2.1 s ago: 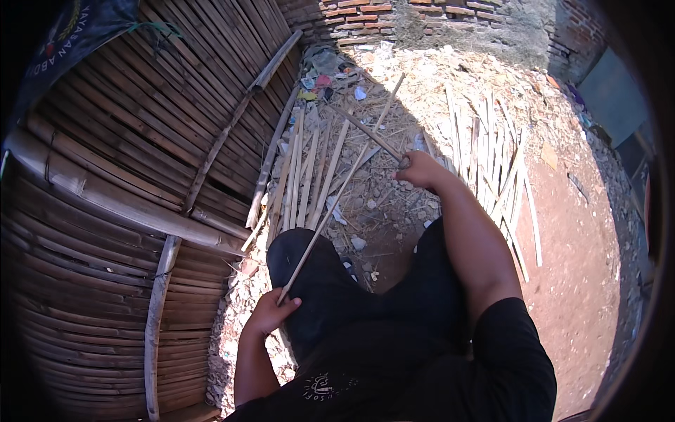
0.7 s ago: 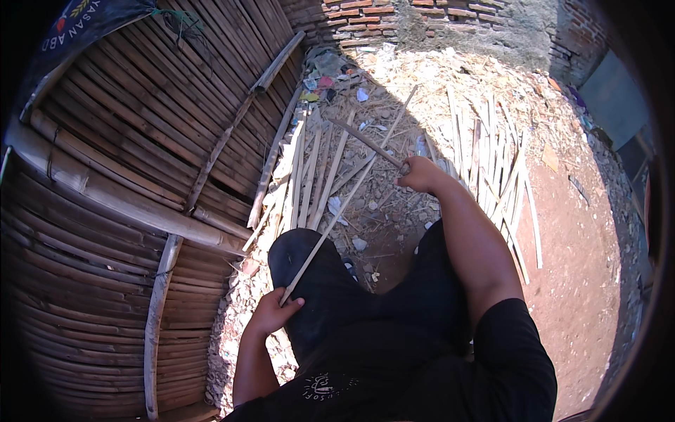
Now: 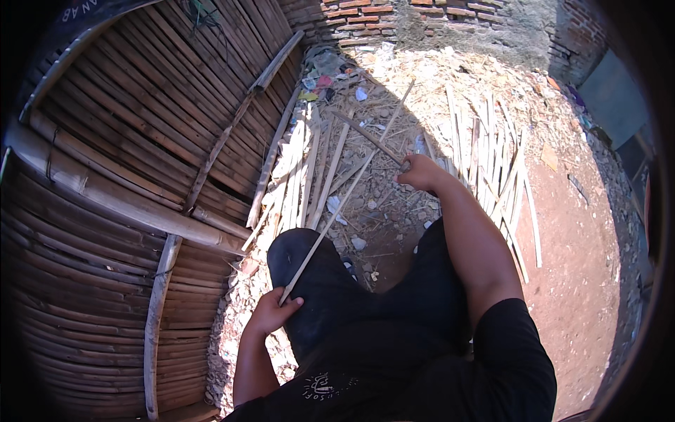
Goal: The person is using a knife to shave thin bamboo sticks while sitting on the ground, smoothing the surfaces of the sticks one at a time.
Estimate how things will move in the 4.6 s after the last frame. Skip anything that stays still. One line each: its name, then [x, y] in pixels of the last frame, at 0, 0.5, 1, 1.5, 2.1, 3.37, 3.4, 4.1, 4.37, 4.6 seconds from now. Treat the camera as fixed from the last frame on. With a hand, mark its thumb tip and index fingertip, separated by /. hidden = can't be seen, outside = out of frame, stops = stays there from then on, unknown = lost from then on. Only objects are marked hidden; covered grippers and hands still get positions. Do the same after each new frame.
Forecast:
long metal knife: [374, 141] [330, 213] [318, 235] [370, 151] [378, 140] [345, 165] [357, 151] [372, 140] [328, 198] [317, 235]
right hand: [395, 181]/[405, 165] [378, 228]/[373, 209] [366, 245]/[362, 227] [385, 188]/[391, 173] [398, 178]/[408, 161] [383, 201]/[386, 184] [386, 191]/[392, 175] [394, 180]/[406, 165] [375, 222]/[374, 202] [365, 241]/[360, 222]

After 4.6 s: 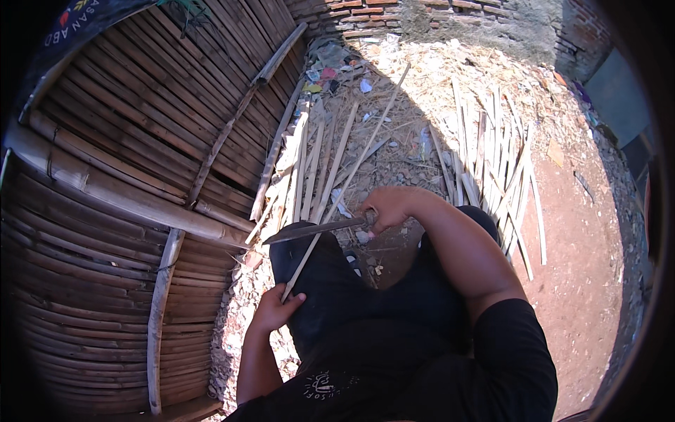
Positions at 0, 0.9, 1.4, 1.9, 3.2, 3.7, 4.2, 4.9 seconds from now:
long metal knife: [322, 228] [384, 132] [321, 230] [324, 230] [326, 228] [323, 233] [331, 201] [325, 219]
thin bamboo stick: [348, 180] [354, 184] [342, 191] [329, 181] [346, 185] [352, 183] [351, 176] [347, 178]
left hand: [304, 298]/[290, 303] [304, 304]/[289, 307] [287, 320]/[285, 321] [279, 313]/[281, 321] [286, 314]/[286, 323] [290, 304]/[288, 316] [291, 298]/[292, 311] [289, 297]/[289, 311]
right hand: [370, 235]/[366, 216] [398, 172]/[406, 156] [376, 230]/[372, 211] [376, 234]/[371, 216] [378, 228]/[376, 208] [375, 235]/[373, 212] [381, 224]/[385, 200] [377, 228]/[375, 209]

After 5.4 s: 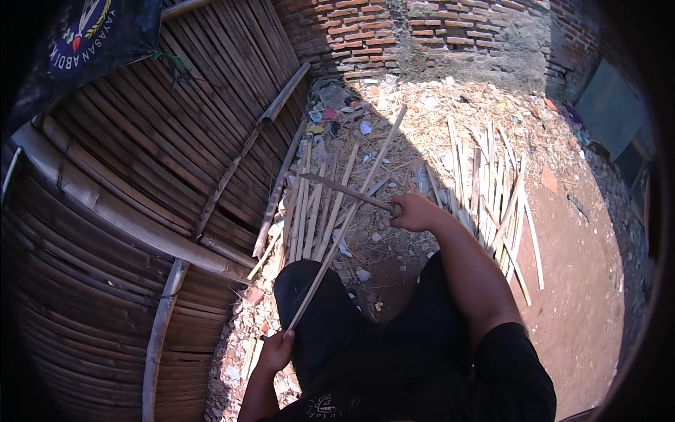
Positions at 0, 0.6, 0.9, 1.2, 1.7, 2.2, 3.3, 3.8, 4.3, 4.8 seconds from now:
long metal knife: [351, 193] [357, 189] [318, 281] [350, 198] [324, 266] [328, 259] [340, 234] [350, 201] stops
right hand: [388, 224]/[393, 209] [390, 225]/[395, 209] [369, 280]/[362, 264] [387, 231]/[390, 214] [373, 269]/[371, 252] [375, 267]/[372, 248] [387, 252]/[385, 234] [389, 233]/[392, 216] stops

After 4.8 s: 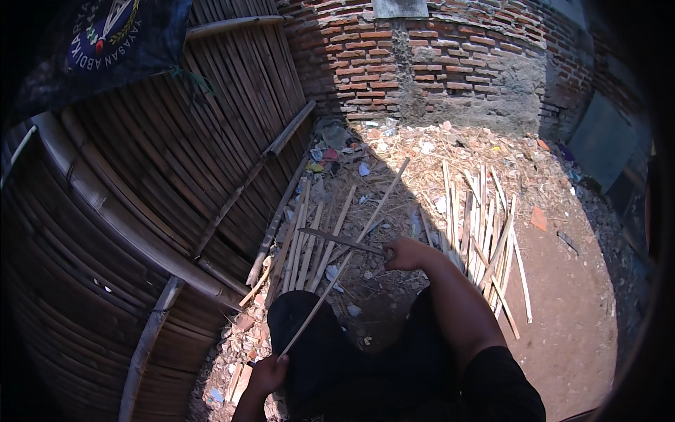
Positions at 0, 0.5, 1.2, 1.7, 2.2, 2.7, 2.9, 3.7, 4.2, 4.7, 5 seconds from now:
long metal knife: [346, 242] [345, 242] [343, 252] [347, 241] [353, 237] [353, 238] [329, 277] [325, 284] [318, 298] [335, 259] [325, 287]
right hand: [383, 273]/[385, 259] [381, 272]/[384, 257] [383, 279]/[382, 261] [383, 272]/[384, 255] [385, 269]/[389, 251] [386, 271]/[388, 253] [373, 293]/[371, 274] [371, 295]/[368, 279] [367, 307]/[361, 290] [377, 284]/[378, 267] [370, 297]/[366, 280]

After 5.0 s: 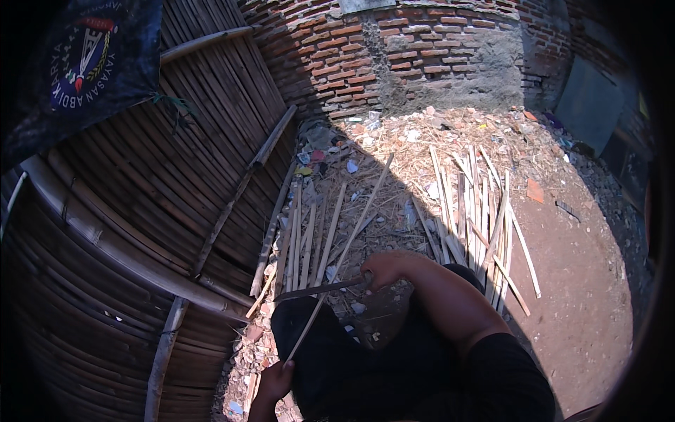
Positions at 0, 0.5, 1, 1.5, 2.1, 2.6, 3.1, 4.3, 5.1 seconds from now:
long metal knife: [324, 288] [319, 299] [335, 261] [345, 237] [342, 239] [321, 296] [321, 291] [327, 276] [315, 307]
right hand: [370, 293]/[364, 276] [367, 303]/[361, 288] [378, 279]/[376, 261] [382, 266]/[383, 248] [380, 267]/[383, 249] [367, 298]/[363, 282] [367, 298]/[365, 281] [373, 289]/[368, 269] [364, 306]/[359, 290]

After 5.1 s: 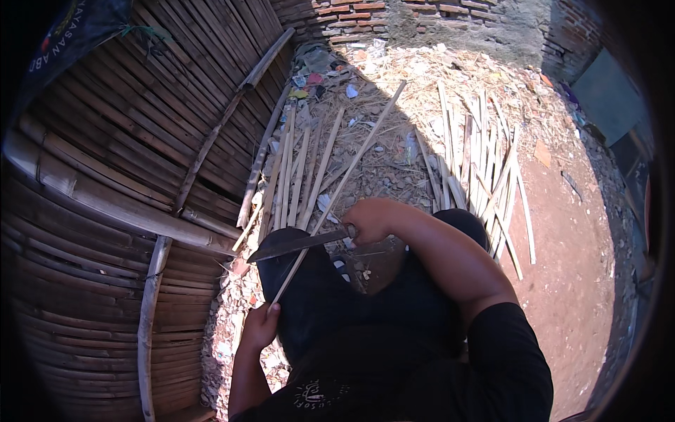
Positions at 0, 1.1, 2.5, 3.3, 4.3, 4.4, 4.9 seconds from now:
long metal knife: [304, 243] [336, 167] [329, 182] [311, 227] [331, 167] [351, 145] [313, 228]
right hand: [358, 244]/[354, 225] [377, 201]/[381, 183] [376, 210]/[378, 190] [363, 235]/[362, 216] [373, 204]/[377, 185] [381, 187]/[388, 170] [366, 229]/[365, 211]

